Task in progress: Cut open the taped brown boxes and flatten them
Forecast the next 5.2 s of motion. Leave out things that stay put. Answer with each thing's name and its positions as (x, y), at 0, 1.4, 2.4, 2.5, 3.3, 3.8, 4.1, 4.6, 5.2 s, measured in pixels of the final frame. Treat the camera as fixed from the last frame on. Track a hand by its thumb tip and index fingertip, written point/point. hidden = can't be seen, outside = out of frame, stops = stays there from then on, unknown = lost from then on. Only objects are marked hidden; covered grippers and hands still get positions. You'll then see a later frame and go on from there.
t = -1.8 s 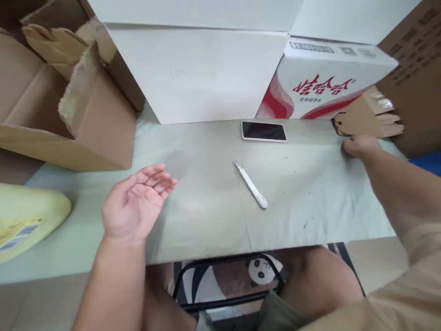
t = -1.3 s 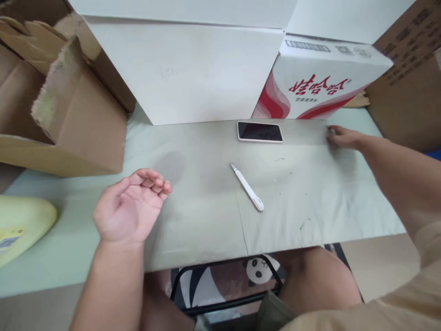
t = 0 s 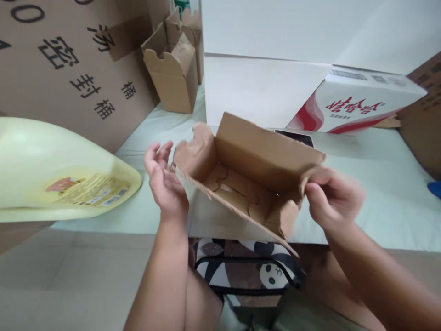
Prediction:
small brown taped cardboard box: (245, 179) (263, 191) (253, 161) (263, 163) (259, 210) (251, 213) (250, 211) (253, 212) (257, 214)
white utility knife: (289, 190) (289, 190) (289, 190) (289, 190) (289, 190) (289, 190) (285, 186) (297, 176) (336, 202)
left hand: (153, 164)/(158, 149) (215, 164)/(222, 160) (199, 160)/(200, 157) (211, 161)/(214, 164) (212, 171)/(207, 156) (230, 182)/(224, 161) (230, 181)/(225, 166) (230, 177)/(226, 169) (232, 179)/(230, 170)
right hand: (300, 180)/(306, 195) (320, 221)/(322, 189) (276, 256)/(310, 213) (286, 266)/(331, 221) (283, 238)/(275, 232) (290, 243)/(270, 227) (282, 203)/(281, 188) (301, 200)/(294, 189) (310, 195)/(323, 197)

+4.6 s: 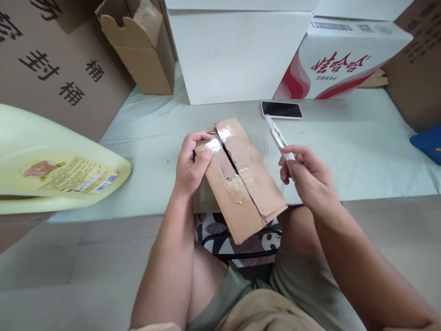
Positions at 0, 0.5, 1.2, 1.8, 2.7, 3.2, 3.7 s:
small brown taped cardboard box: (240, 178) (244, 179) (238, 183) (237, 183) (239, 175) (233, 153) (246, 136)
white utility knife: (280, 140) (304, 144) (261, 160) (257, 166) (375, 138) (288, 157) (306, 160)
left hand: (212, 146)/(209, 141) (215, 148)/(213, 142) (213, 152)/(213, 146) (212, 154)/(213, 147) (212, 141)/(201, 128) (205, 126)/(203, 123) (213, 134)/(217, 143)
right hand: (285, 161)/(278, 152) (278, 135)/(295, 141) (241, 154)/(240, 145) (247, 169)/(235, 160) (334, 150)/(340, 140) (286, 170)/(274, 174) (279, 164)/(278, 140)

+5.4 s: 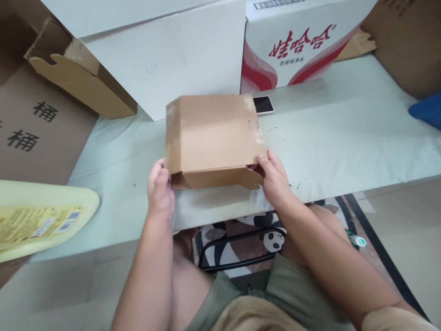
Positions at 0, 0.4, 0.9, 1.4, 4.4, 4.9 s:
small brown taped cardboard box: (215, 140) (208, 141) (206, 162) (193, 177) (356, 47) (352, 48)
left hand: (163, 168)/(171, 164) (181, 179)/(172, 154) unknown
right hand: (254, 154)/(252, 160) (250, 160)/(248, 146) (254, 160)/(253, 150) (258, 158)/(253, 155) (326, 79)/(334, 68) (298, 90)/(304, 95)

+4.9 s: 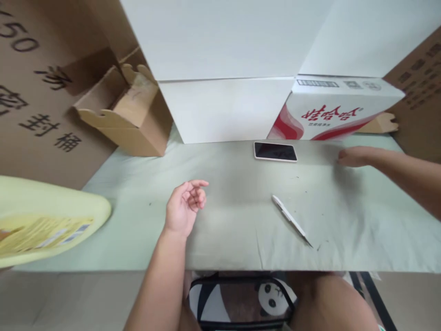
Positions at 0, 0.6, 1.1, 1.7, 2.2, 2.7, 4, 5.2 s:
small brown taped cardboard box: (127, 115) (86, 127) (148, 284) (273, 260) (269, 243) (273, 211) (265, 274) (242, 278)
left hand: (190, 184)/(204, 187) (145, 183)/(158, 188) (107, 184)/(128, 169) (200, 193)/(205, 191) (204, 189)/(209, 185) (187, 185)/(198, 187) (219, 212)/(216, 188) (219, 210)/(220, 191)
right hand: (324, 147)/(329, 153) (125, 152)/(121, 147) (288, 262)/(271, 278) (298, 251)/(328, 243) (304, 254)/(303, 213) (280, 263)/(276, 217) (279, 271)/(261, 241) unknown

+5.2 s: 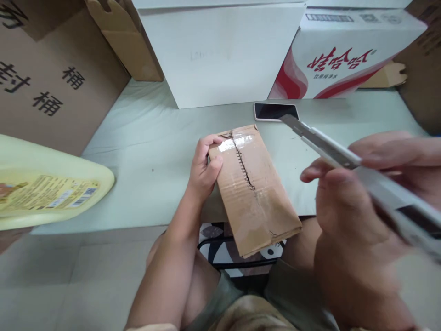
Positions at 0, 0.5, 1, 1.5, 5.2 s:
small brown taped cardboard box: (254, 190) (255, 195) (257, 197) (262, 199) (255, 139)
white utility knife: hidden (309, 176) (306, 174) (295, 185) (326, 156)
left hand: (223, 158)/(223, 143) (222, 162)/(221, 148) (222, 162)/(223, 148) (238, 169)/(236, 152) (204, 142)/(205, 144)

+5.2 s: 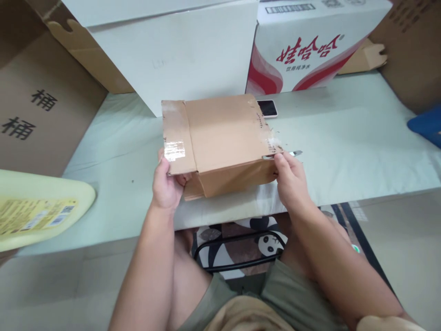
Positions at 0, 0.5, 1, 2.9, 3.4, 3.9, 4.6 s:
small brown taped cardboard box: (220, 143) (218, 174) (206, 173) hidden hidden hidden hidden
right hand: (271, 153)/(271, 167) (278, 153)/(276, 163) (268, 156)/(270, 158) unknown

